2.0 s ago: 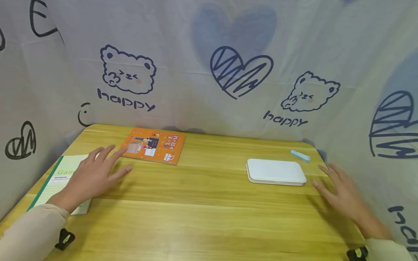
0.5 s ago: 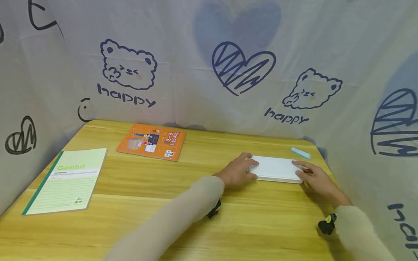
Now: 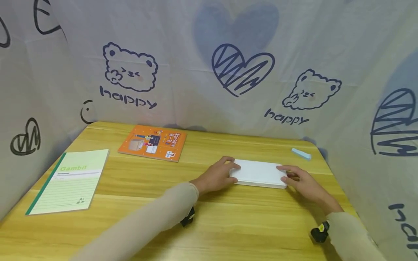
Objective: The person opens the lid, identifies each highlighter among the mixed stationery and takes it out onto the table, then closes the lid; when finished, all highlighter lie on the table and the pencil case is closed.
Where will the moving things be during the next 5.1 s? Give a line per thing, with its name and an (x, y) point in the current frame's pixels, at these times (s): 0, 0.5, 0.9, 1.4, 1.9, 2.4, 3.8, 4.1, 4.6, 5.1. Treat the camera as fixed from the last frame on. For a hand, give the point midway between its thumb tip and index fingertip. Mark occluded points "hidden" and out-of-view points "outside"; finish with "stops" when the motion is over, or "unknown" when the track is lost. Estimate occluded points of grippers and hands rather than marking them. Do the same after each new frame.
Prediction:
white pencil case: (259, 173) (231, 177) (223, 178) (224, 178) (223, 177) (224, 178) (223, 172) (223, 168) stops
left hand: (236, 171) (207, 176) (201, 176) (206, 178) (206, 176) (206, 173) (201, 163) (203, 164) (206, 168) (201, 169)
right hand: (274, 170) (249, 175) (240, 176) (238, 177) (238, 177) (239, 175) (242, 163) (238, 167) (236, 171) (235, 173)

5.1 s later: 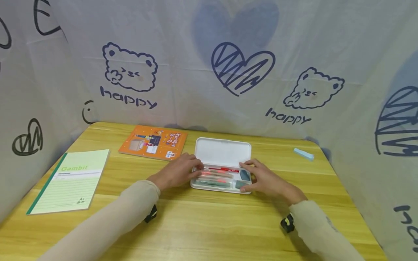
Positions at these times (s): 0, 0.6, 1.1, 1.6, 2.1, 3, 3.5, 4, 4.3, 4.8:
orange highlighter: hidden (214, 170) (214, 171) (215, 171) (215, 171) (155, 171) stops
left hand: (201, 169) (201, 170) (207, 171) (206, 173) (200, 169) (149, 169) (151, 169) (153, 165) (171, 162) (197, 169)

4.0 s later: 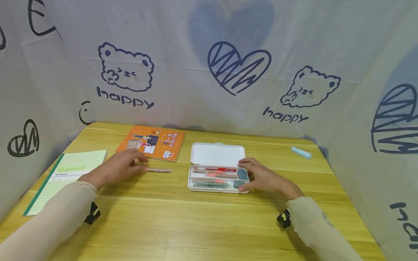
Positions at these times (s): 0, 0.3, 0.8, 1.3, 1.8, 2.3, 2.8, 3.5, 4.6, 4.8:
orange highlighter: (210, 175) (210, 175) (210, 175) (210, 173) (209, 171) (174, 164) (154, 175) (152, 180) stops
left hand: (151, 165) (169, 161) (194, 169) (198, 170) (198, 166) (164, 161) (143, 171) (143, 176) (171, 172) (183, 172)

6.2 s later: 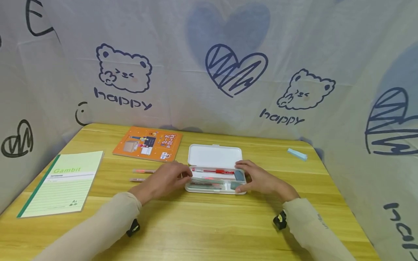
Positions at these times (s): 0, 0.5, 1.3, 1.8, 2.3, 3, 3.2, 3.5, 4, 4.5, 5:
green highlighter: (206, 181) (170, 179) (149, 191) (148, 190) (142, 190) stops
orange highlighter: (211, 178) (211, 178) (211, 178) (211, 178) (211, 178) (211, 178) (211, 178) (211, 178) (216, 178) (222, 178) (220, 177)
left hand: (190, 176) (155, 177) (136, 186) (136, 185) (148, 176) (199, 173) (203, 175) (206, 177) (205, 175) (211, 176) (208, 174)

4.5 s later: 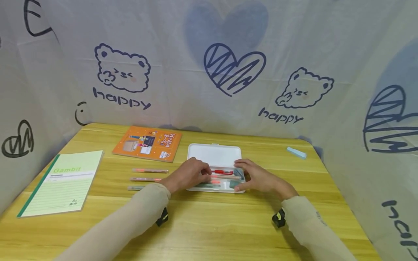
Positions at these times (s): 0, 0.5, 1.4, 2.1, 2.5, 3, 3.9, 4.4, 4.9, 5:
orange highlighter: (221, 177) (219, 175) (218, 175) (169, 182) (144, 199) (145, 201) (144, 200) (151, 199) stops
left hand: (210, 175) (207, 173) (206, 171) (154, 180) (131, 196) (134, 198) (133, 195) (146, 181) (184, 180) (187, 181)

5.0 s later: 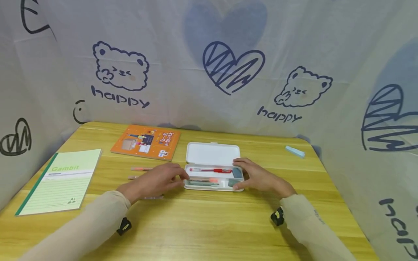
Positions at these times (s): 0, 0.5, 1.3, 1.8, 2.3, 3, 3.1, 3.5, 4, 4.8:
green highlighter: (204, 183) (204, 183) (207, 185) (206, 183) (197, 178) (189, 194) (191, 196) (196, 199) stops
left hand: (186, 179) (191, 182) (195, 184) (193, 180) (182, 173) (173, 189) (175, 191) (179, 195) (180, 195) (191, 179)

